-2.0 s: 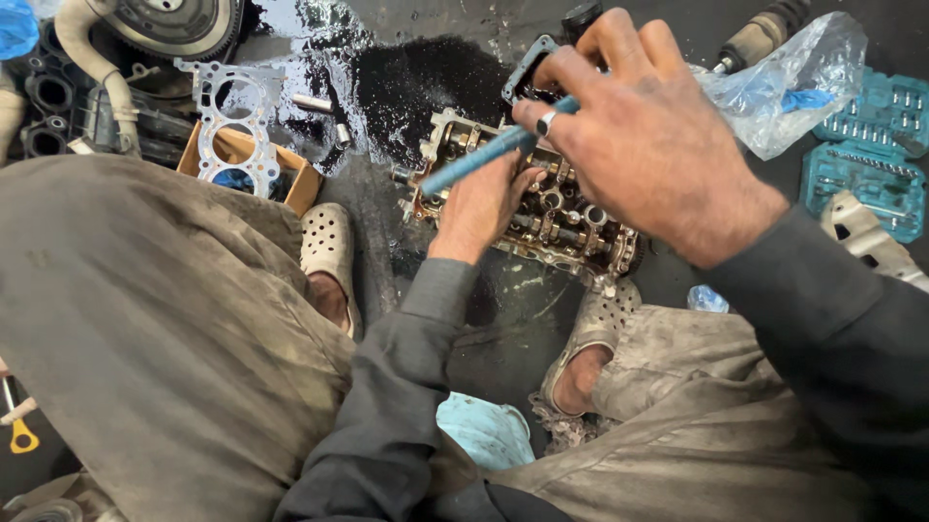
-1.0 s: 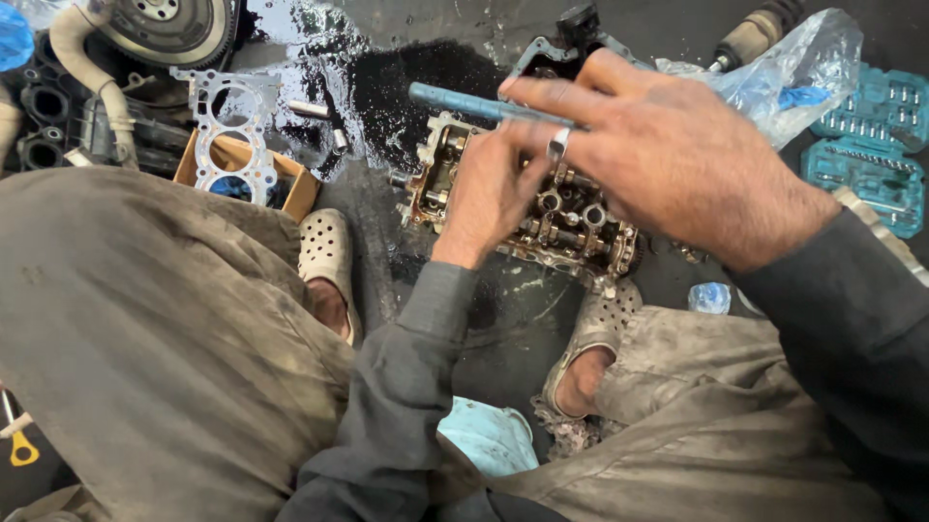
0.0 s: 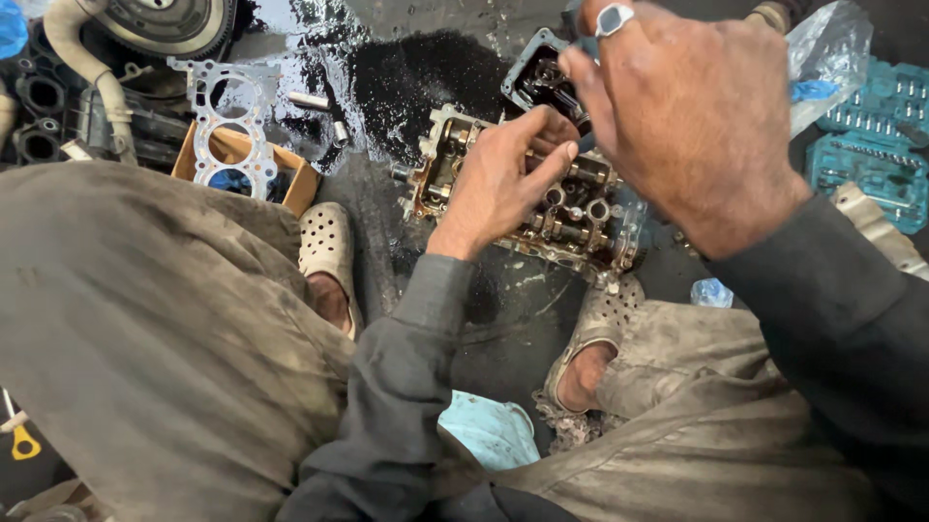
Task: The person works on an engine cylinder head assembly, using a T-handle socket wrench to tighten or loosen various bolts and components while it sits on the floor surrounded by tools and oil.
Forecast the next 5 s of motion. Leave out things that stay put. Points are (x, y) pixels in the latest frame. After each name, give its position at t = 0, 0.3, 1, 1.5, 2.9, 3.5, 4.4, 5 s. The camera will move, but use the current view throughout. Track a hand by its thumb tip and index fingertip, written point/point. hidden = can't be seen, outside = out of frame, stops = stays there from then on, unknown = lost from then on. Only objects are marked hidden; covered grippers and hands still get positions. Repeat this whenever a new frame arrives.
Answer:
blue T-handle socket wrench: (592, 133) (578, 141) (562, 129) (544, 107) (526, 156) (543, 146) (554, 142) (502, 138)
left hand: (571, 155)/(570, 141) (562, 178)/(561, 161) (564, 159)/(563, 136) (560, 156)/(554, 141) (520, 165)/(517, 166) (531, 158)/(533, 157) (531, 161)/(531, 167) (542, 154)/(533, 145)
right hand: (567, 63)/(608, 43) (571, 100)/(568, 64) (585, 100)/(576, 58) (611, 129)/(525, 102) (533, 126)/(563, 114) (518, 104)/(559, 91) (527, 150)/(533, 107) (553, 95)/(574, 71)

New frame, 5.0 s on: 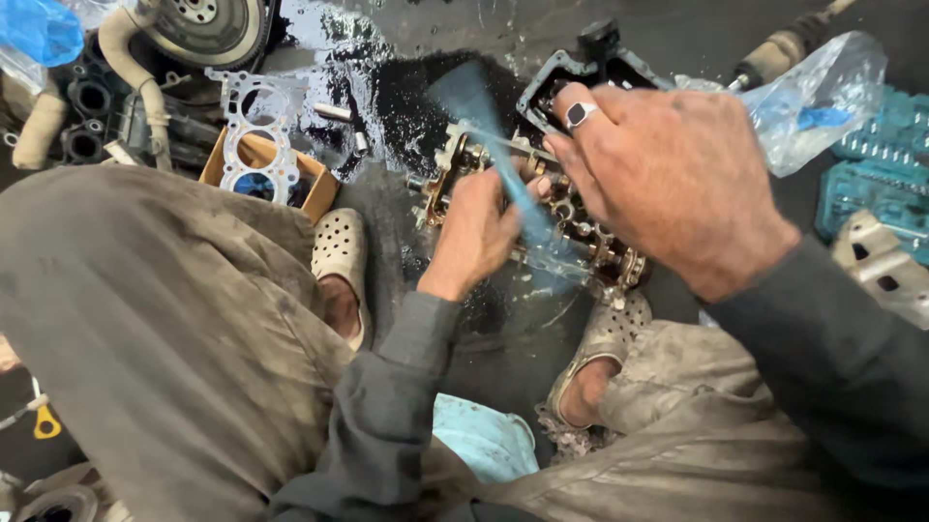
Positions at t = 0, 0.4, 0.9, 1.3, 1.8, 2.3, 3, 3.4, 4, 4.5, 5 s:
blue T-handle socket wrench: (505, 168) (504, 182) (541, 180) (519, 157) (513, 169) (531, 166) (525, 166) (533, 164) (551, 185) (543, 150) (521, 156)
left hand: (545, 186)/(536, 176) (544, 187)/(525, 200) (554, 197)/(543, 194) (546, 194)/(531, 185) (552, 194)/(530, 191) (561, 197)/(549, 182) (559, 193)/(554, 162) (548, 203)/(539, 181) (515, 188)/(509, 172) (391, 147)/(453, 126) (431, 74)/(451, 96)
right hand: (553, 138)/(575, 114) (563, 197)/(507, 151) (565, 171)/(569, 143) (553, 200)/(523, 157) (563, 185)/(514, 128) (568, 200)/(568, 158) (533, 154)/(555, 123) (571, 209)/(569, 191) (531, 189)/(603, 165) (528, 173)/(561, 146) (475, 183)/(548, 159)

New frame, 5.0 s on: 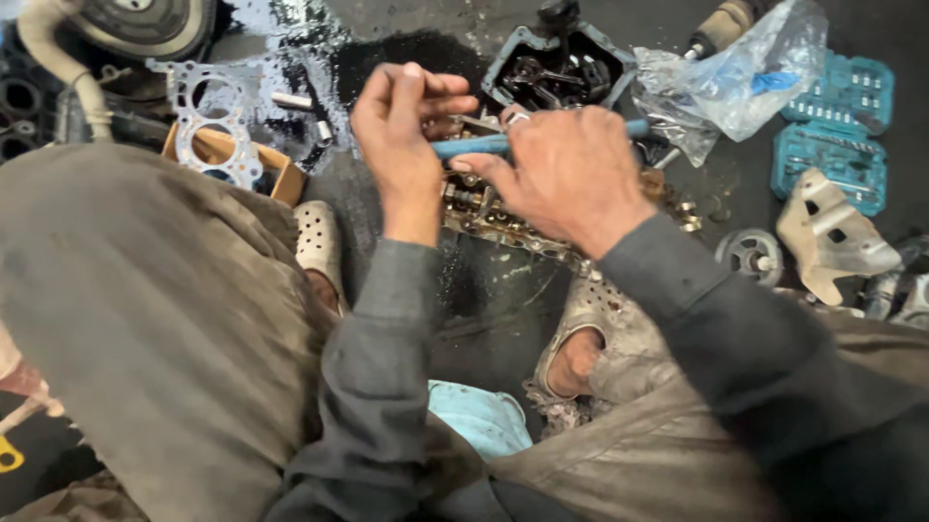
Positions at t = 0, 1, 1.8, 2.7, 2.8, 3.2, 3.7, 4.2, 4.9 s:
blue T-handle socket wrench: (501, 144) (576, 128) (573, 154) (579, 166) (537, 127) (571, 156) (574, 165) (590, 172) (565, 173)
left hand: (409, 65)/(429, 87) (560, 204)/(561, 180) (550, 203)/(551, 188) (563, 197)/(557, 182) (569, 185)/(558, 174) (582, 177)/(577, 169) (579, 191)/(579, 175) (603, 189)/(603, 173) (581, 194)/(572, 177)
right hand: (458, 171)/(527, 146) (569, 148)/(611, 142) (574, 174)/(599, 153) (605, 153)/(626, 138) (609, 127)/(652, 127) (606, 162)/(589, 114) (592, 175)/(606, 158) (603, 129)/(643, 113) (578, 203)/(572, 145)

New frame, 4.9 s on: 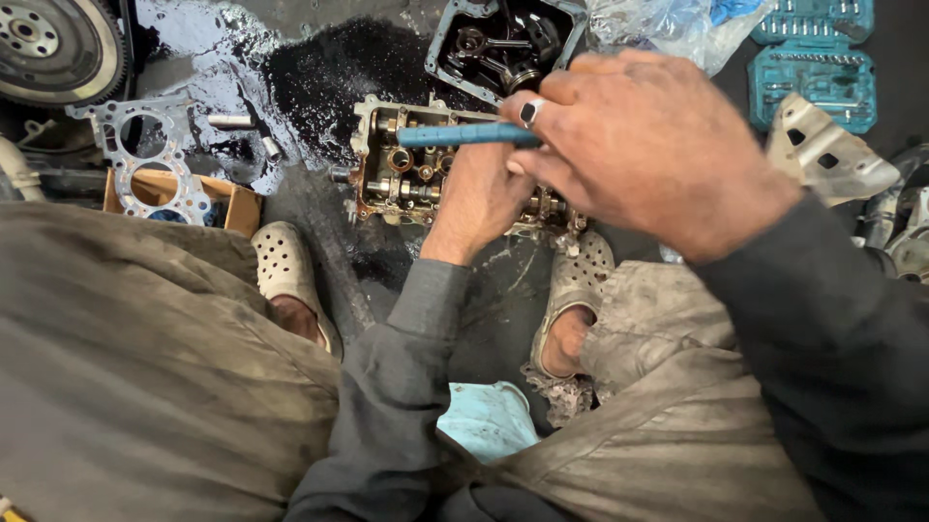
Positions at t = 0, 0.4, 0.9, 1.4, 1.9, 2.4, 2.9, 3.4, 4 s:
blue T-handle socket wrench: (520, 135) (520, 114) (575, 150) (581, 114) (575, 116) (574, 141) (585, 146) (545, 74) (573, 134)
left hand: (543, 154)/(531, 138) (556, 165)/(548, 148) (443, 165)/(411, 154) (399, 194)/(385, 200) (530, 189)/(522, 152) (532, 196)/(528, 190) (525, 198)/(525, 198) (534, 169)/(524, 163) (581, 164)/(567, 146)
right hand: (534, 163)/(517, 103) (533, 131)/(531, 30) (599, 153)/(598, 125) (551, 147)/(605, 109) (556, 135)/(573, 113) (548, 158)/(566, 126) (596, 166)/(599, 157) (592, 102)/(600, 71) (611, 144)/(568, 99)

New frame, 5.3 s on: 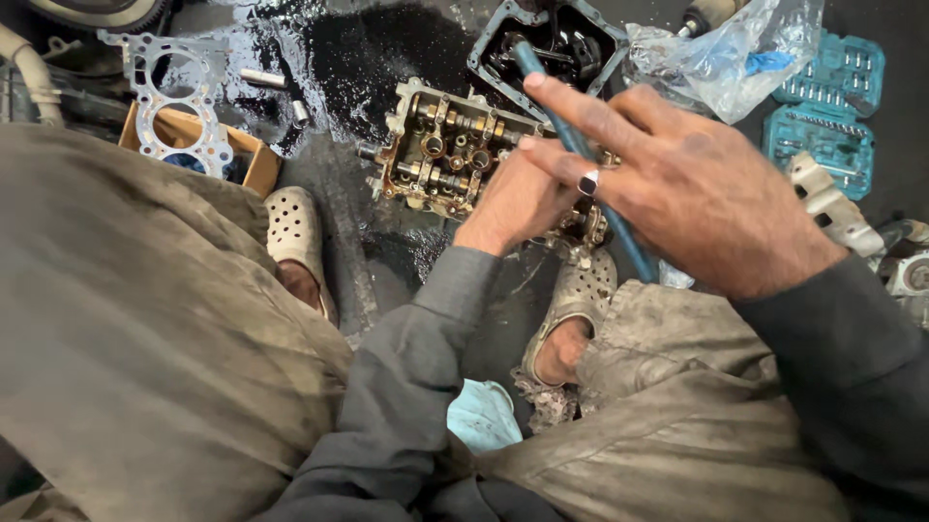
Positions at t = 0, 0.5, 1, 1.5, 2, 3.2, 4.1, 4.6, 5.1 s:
blue T-handle socket wrench: (584, 157) (612, 167) (581, 153) (583, 153) (615, 133) (696, 133) (702, 155) (677, 172) (680, 154)
left hand: (590, 180)/(587, 164) (625, 190)/(613, 172) (592, 201)/(609, 133) (594, 24)/(587, 53) (691, 21)/(652, 46) (639, 183)/(618, 176) (678, 192)/(663, 166) (684, 177)/(674, 152) (681, 188)/(676, 177)
right hand: (616, 175)/(562, 113) (639, 74)/(675, 43) (594, 183)/(603, 154) (570, 172)/(562, 163) (570, 164)/(585, 150) (672, 150)/(702, 130) (749, 150)/(773, 147) (682, 197)/(684, 177) (728, 174)/(732, 155)

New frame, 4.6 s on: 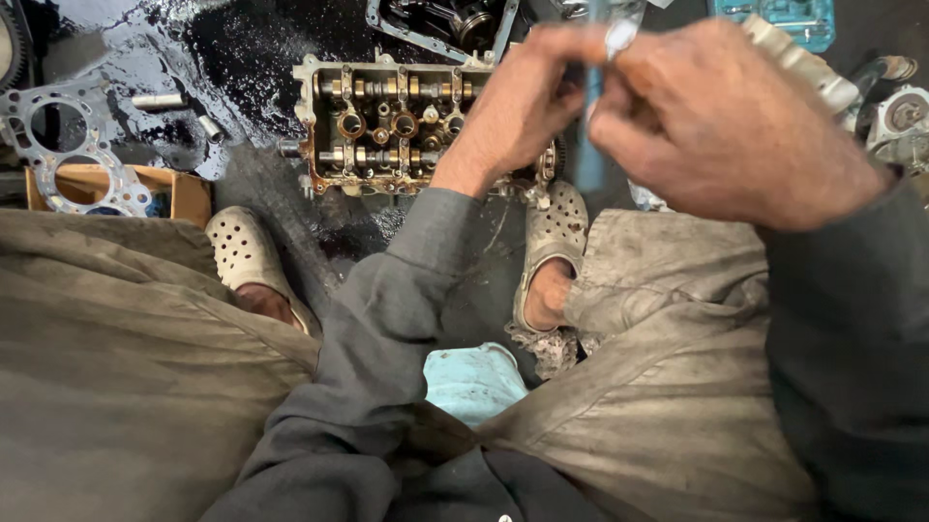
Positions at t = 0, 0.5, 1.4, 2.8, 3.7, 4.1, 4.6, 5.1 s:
blue T-handle socket wrench: (595, 80) (594, 59) (582, 32) (583, 36) (590, 41) (590, 43) (594, 86) (600, 61)
left hand: (608, 84)/(592, 60) (608, 97)/(601, 87) (617, 74)/(591, 51) (563, 63)/(598, 9) (564, 3)/(587, 40) (564, 137)/(554, 131) (571, 139)/(559, 121) (600, 135)/(593, 108)
right hand: (602, 105)/(600, 83) (643, 65)/(647, 43) (654, 112)/(624, 88) (584, 56)/(636, 6) (565, 52)/(628, 62) (573, 60)/(632, 70) (615, 76)/(599, 55) outside

